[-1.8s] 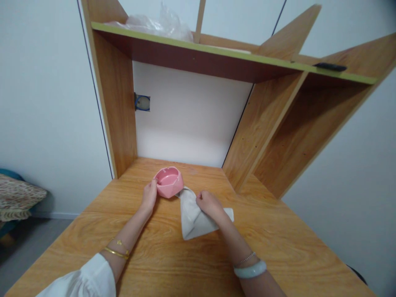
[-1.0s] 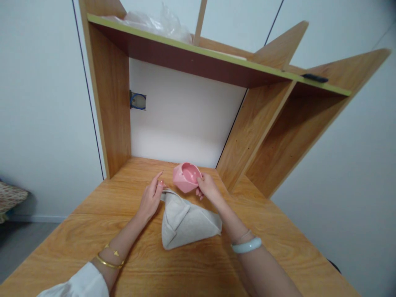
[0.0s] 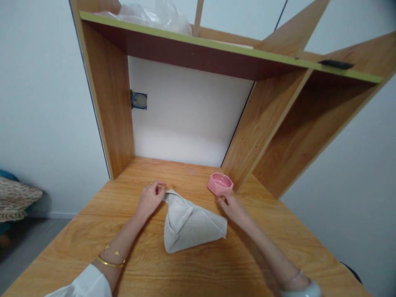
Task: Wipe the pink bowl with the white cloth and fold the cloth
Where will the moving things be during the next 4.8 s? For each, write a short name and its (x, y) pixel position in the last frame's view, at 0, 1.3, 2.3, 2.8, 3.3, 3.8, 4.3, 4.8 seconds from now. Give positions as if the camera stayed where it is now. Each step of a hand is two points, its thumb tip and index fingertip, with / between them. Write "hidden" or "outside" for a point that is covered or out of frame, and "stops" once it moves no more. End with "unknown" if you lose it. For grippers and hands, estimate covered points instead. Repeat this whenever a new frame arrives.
white cloth: (191, 223) (191, 232) (196, 198) (186, 159) (186, 170) (184, 224) (185, 222) (184, 214)
left hand: (164, 188)/(166, 187) (167, 220)/(173, 221) (162, 177)/(160, 178) (157, 131)/(156, 131) (147, 159)/(147, 161) (126, 257)/(128, 263) (145, 204)/(148, 207) (150, 193)/(154, 191)
right hand: (221, 197)/(218, 196) (214, 234)/(208, 227) (223, 184)/(215, 175) (222, 140)/(222, 139) (224, 163)/(223, 158) (246, 258)/(237, 251) (223, 209)/(219, 207) (215, 195)/(209, 194)

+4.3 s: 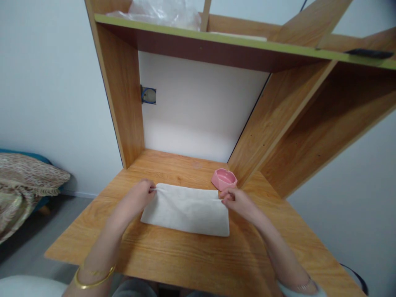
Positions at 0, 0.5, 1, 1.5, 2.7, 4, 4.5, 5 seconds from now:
white cloth: (187, 210) (187, 204) (187, 204) (189, 217) (196, 222) (169, 216) (188, 214) (225, 204)
left hand: (152, 192)/(155, 195) (158, 183)/(161, 181) (142, 217)/(153, 210) (147, 221)/(149, 222) (191, 222)/(193, 217) (144, 210)/(144, 210) (161, 217)/(159, 215) (164, 216)/(165, 215)
right hand: (224, 202)/(220, 200) (218, 189)/(212, 187) (233, 230)/(219, 218) (235, 231)/(232, 231) (226, 219)/(233, 222) (183, 193)/(189, 200) (205, 211)/(212, 217) (231, 184)/(227, 181)

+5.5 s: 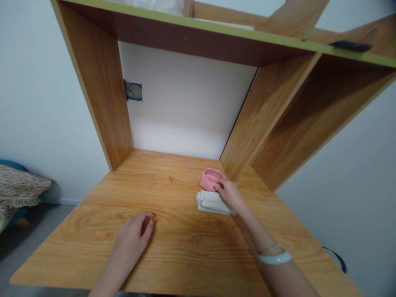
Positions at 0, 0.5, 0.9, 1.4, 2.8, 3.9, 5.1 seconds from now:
left hand: (152, 221)/(153, 221) (169, 205)/(170, 200) (172, 193)/(175, 185) (172, 196)/(174, 187) unknown
right hand: (215, 186)/(213, 187) (188, 196)/(183, 192) (175, 208)/(172, 195) (177, 210)/(173, 197) (178, 209)/(172, 196) (178, 209)/(173, 197) (222, 181)/(220, 183)

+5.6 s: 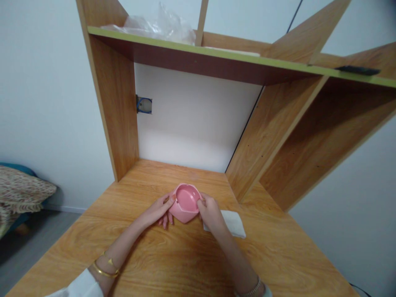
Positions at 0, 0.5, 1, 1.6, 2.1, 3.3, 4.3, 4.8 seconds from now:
pink bowl: (186, 203) (167, 193) (149, 187) stops
white cloth: (228, 224) (228, 224) (228, 224) (228, 224) (228, 224) (223, 225) (224, 222) (216, 224)
left hand: (175, 196)/(178, 200) (160, 187)/(163, 197) (144, 185)/(148, 193) (141, 184)/(143, 191) (141, 184)/(140, 186) (214, 236)/(215, 215) (207, 210)/(198, 216) (198, 219)/(193, 223)
right hand: (199, 200)/(192, 201) (184, 204)/(186, 194) (178, 213)/(177, 207) (178, 214)/(176, 207) (178, 216)/(175, 208) (229, 199)/(223, 197) (239, 198)/(233, 195) (236, 199)/(232, 195)

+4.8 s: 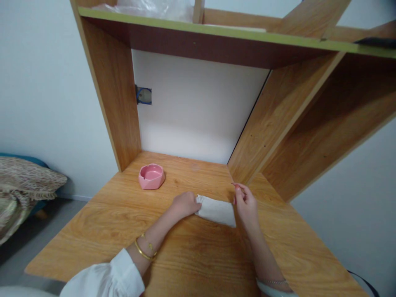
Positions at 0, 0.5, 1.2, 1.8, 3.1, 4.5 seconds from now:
white cloth: (215, 211) (147, 197) stops
left hand: (198, 206)/(194, 210) (134, 192)/(129, 199) (146, 185)/(143, 178) (191, 207)/(192, 194) (190, 209)/(187, 195) (190, 209)/(187, 195)
right hand: (236, 188)/(232, 185) (221, 193)/(219, 187) (207, 197)/(202, 193) (194, 204)/(192, 192) (193, 207)/(191, 195) (194, 207)/(191, 195)

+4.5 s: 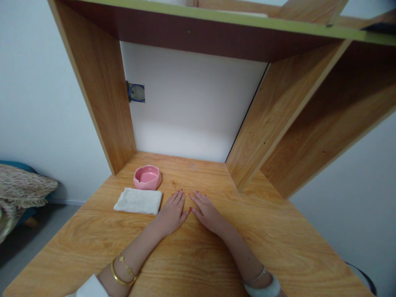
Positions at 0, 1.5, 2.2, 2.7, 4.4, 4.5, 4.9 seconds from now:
pink bowl: (147, 177) (147, 177) (147, 177) (147, 177) hidden (149, 179) (173, 177)
white cloth: (139, 201) (139, 201) (139, 201) (140, 201) (218, 166) (221, 162) (223, 173)
left hand: (189, 212)/(185, 197) (188, 211)/(185, 196) (188, 213)/(185, 197) (128, 195)/(126, 193) unknown
right hand: (192, 209)/(190, 196) (192, 209)/(190, 197) (192, 209)/(190, 196) (191, 207)/(189, 196) (225, 154)/(226, 155) (231, 151)/(230, 154) (225, 147)/(226, 154)

